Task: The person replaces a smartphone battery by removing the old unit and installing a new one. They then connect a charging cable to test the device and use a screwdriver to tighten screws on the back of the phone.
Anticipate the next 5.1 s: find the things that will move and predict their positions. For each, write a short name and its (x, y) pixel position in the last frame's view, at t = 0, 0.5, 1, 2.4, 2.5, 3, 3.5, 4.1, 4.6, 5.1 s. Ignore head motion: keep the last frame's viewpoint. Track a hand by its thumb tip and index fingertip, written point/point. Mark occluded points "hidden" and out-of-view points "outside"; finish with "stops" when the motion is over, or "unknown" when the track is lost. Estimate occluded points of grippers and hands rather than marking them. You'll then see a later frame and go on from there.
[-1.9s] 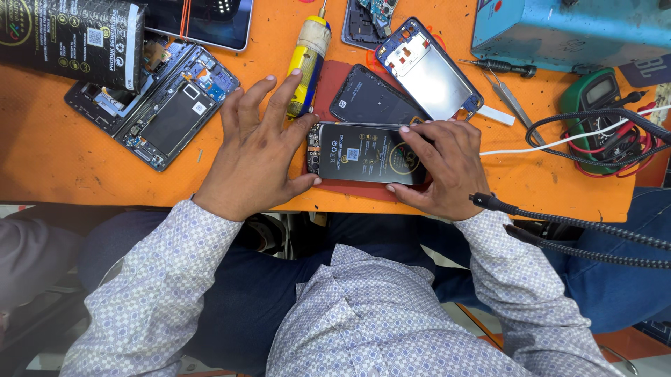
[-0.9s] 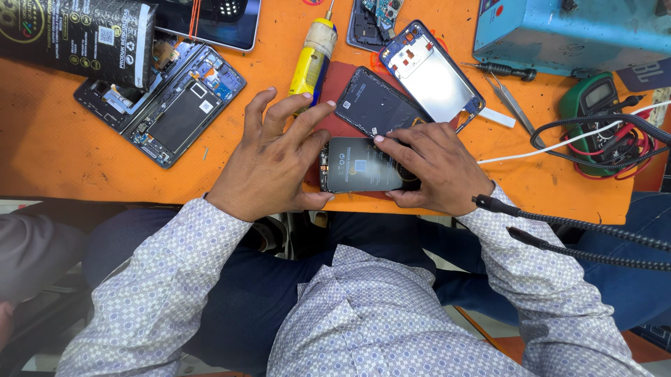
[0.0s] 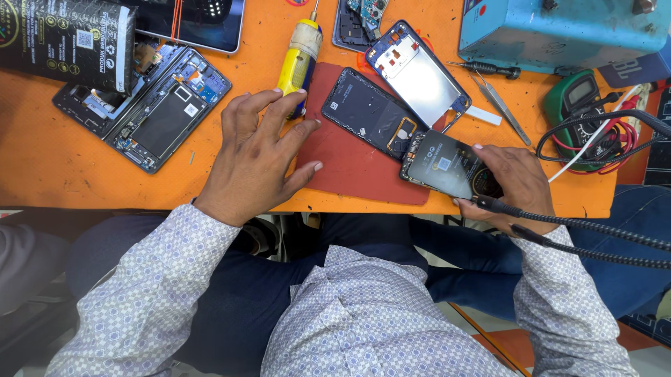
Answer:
smartphone with black and gold printed screen film: (453, 168) (454, 164) (460, 153) (460, 124) (457, 115) (439, 92) (450, 90) stops
black phone back cover: (372, 114) (372, 114) (367, 121) (358, 135) (357, 138) stops
yellow and blue electric screwdriver: (299, 65) (299, 65) (299, 65) (299, 65) (299, 65) (299, 65) (277, 63) (280, 65) (278, 60) (269, 62)
blue phone frame with silver panel: (418, 76) (418, 76) (418, 76) (418, 76) (418, 76) (396, 50) (412, 42) stops
white charging cable: (582, 152) (583, 150) (586, 150) (590, 148) (588, 148) (577, 143) (576, 148) (575, 149) (562, 153) (562, 153)
left hand: (316, 168)/(311, 126) (318, 167)/(311, 131) (319, 147)/(315, 126) (307, 148)/(300, 144) (301, 154)/(294, 149) (297, 140)/(294, 122) (279, 122)/(267, 109) (283, 121)/(264, 114) (278, 119)/(280, 82) (280, 92)/(253, 65)
right hand: (460, 203)/(477, 148) (457, 199)/(478, 146) (459, 186)/(490, 135) (457, 162)/(496, 111) (456, 150)/(491, 100) (436, 132)/(470, 75) (445, 130)/(483, 76) (443, 135)/(483, 74) (402, 191)/(407, 170) (411, 177)/(418, 165)

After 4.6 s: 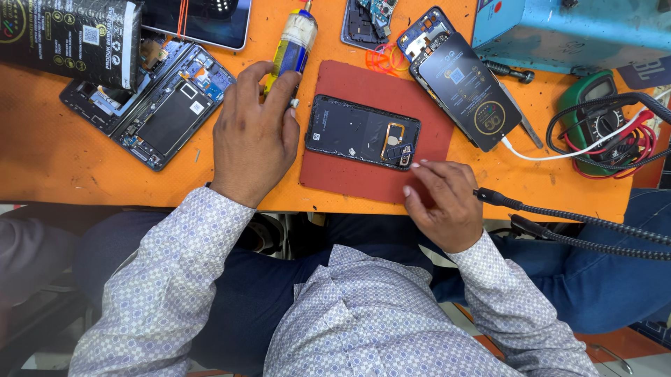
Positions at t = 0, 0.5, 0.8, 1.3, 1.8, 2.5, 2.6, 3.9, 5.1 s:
black phone back cover: (363, 132) (363, 132) (363, 132) (358, 133) (362, 135) (371, 126) (367, 125) (340, 116) (337, 103)
yellow and blue electric screwdriver: (290, 55) (281, 57) (278, 52) (278, 56) (281, 69) stops
left hand: (289, 115)/(291, 77) (291, 88)/(265, 60) (278, 85)/(258, 51) (298, 114)/(295, 91) (308, 124)/(308, 103) (316, 121)/(320, 109) (312, 124)/(319, 108) (327, 163)/(324, 147) (329, 158)/(326, 138)
right hand: (410, 189)/(416, 168) (420, 176)/(427, 163) (420, 173)/(426, 160) (388, 175)/(396, 123) (392, 176)/(400, 119) (409, 152)/(414, 140) (412, 153)/(414, 146) (415, 109)/(408, 97) (322, 136)/(321, 128)

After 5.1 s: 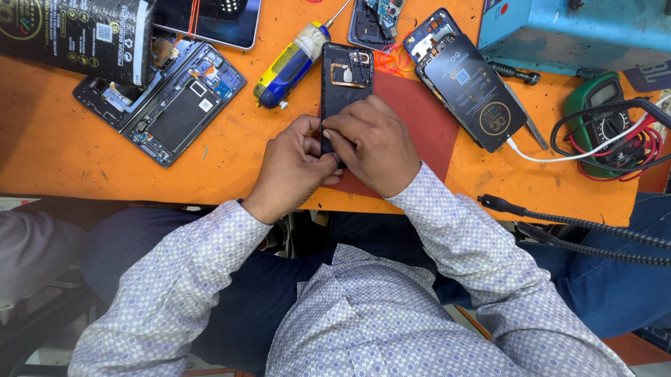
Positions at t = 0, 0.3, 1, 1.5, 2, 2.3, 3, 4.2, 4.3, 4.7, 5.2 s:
black phone back cover: (346, 102) (346, 100) (334, 102) (335, 105) (334, 106) (339, 110) (337, 107) (335, 104) (335, 105) (344, 118) (344, 122)
right hand: (329, 133)/(329, 126) (328, 136)/(331, 130) (366, 122)/(383, 112) (359, 116)/(361, 123) (352, 112)/(363, 121) (372, 113)/(370, 117) (360, 135)/(370, 150) (375, 122)/(376, 122) (381, 119)/(375, 111) (367, 98)/(360, 55) (362, 108)/(366, 69)

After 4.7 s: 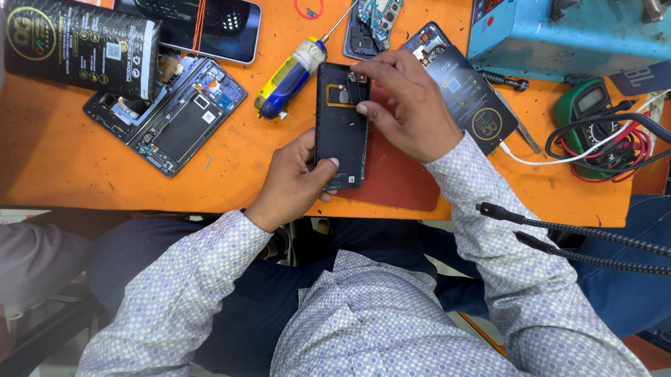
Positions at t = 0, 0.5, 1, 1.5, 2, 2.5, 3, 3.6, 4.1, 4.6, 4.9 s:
black phone back cover: (342, 127) (343, 131) (341, 136) (339, 138) (339, 139) (333, 131) (258, 97) (243, 117) (234, 102) (240, 107) (234, 106)
yellow and blue electric screwdriver: (290, 79) (290, 79) (290, 79) (290, 79) (290, 79) (290, 79) (311, 66) (344, 115) (387, 185) (345, 225) (343, 221)
left hand: (336, 162)/(343, 146) (335, 163)/(342, 153) (332, 166)/(339, 154) (328, 166)/(337, 151) (330, 166)/(335, 155) (321, 155)/(323, 138) (282, 145)/(282, 104) (226, 117)/(249, 91) (141, 83)/(247, 58) (133, 101)/(251, 53) (127, 111)/(245, 55)
right hand: (364, 107)/(356, 67) (360, 117)/(362, 80) (357, 123)/(356, 87) (354, 125)/(356, 90) (355, 125)/(349, 90) (381, 105)/(377, 91) (320, 105)/(319, 76) (327, 122)/(335, 70) (375, 186)/(359, 143) (337, 242)/(328, 193) (341, 235)/(330, 186)

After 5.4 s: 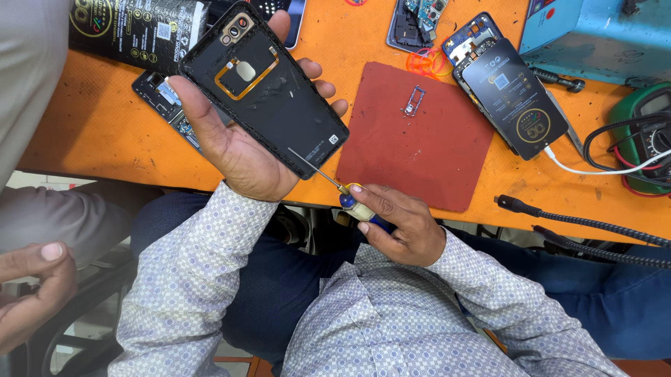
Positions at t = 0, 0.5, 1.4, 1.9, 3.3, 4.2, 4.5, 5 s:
black phone back cover: (264, 90) (263, 90) (260, 90) (260, 89) (256, 84) (250, 83) stops
yellow and blue electric screwdriver: (368, 210) (366, 217) (365, 218) (367, 218) (352, 238) (367, 225) stops
left hand: (165, 94)/(278, 45) (162, 94)/(275, 45) (159, 91)/(269, 40) (156, 93)/(268, 37) (165, 79)/(271, 34) (158, 94)/(271, 41) stops
right hand: (364, 224)/(354, 189) (364, 229)/(352, 195) (363, 231)/(350, 196) (364, 231)/(354, 196) (358, 247)/(342, 227) (372, 239)/(354, 203) stops

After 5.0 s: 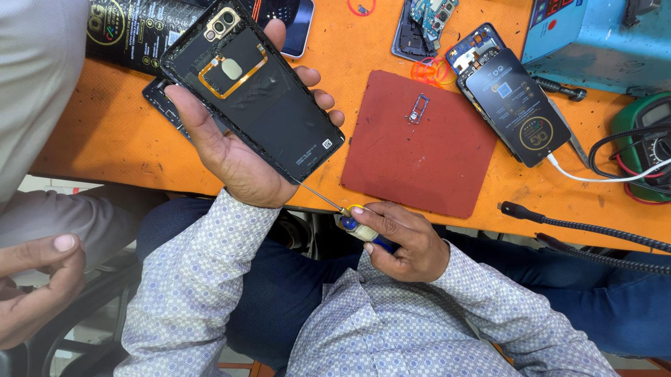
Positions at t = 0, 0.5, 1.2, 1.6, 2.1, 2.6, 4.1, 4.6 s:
left hand: (162, 102)/(272, 50) (161, 103)/(271, 51) (159, 105)/(270, 50) (163, 102)/(275, 51) (164, 101)/(276, 50) (169, 100)/(280, 53) (165, 107)/(284, 61) (169, 105)/(288, 58)

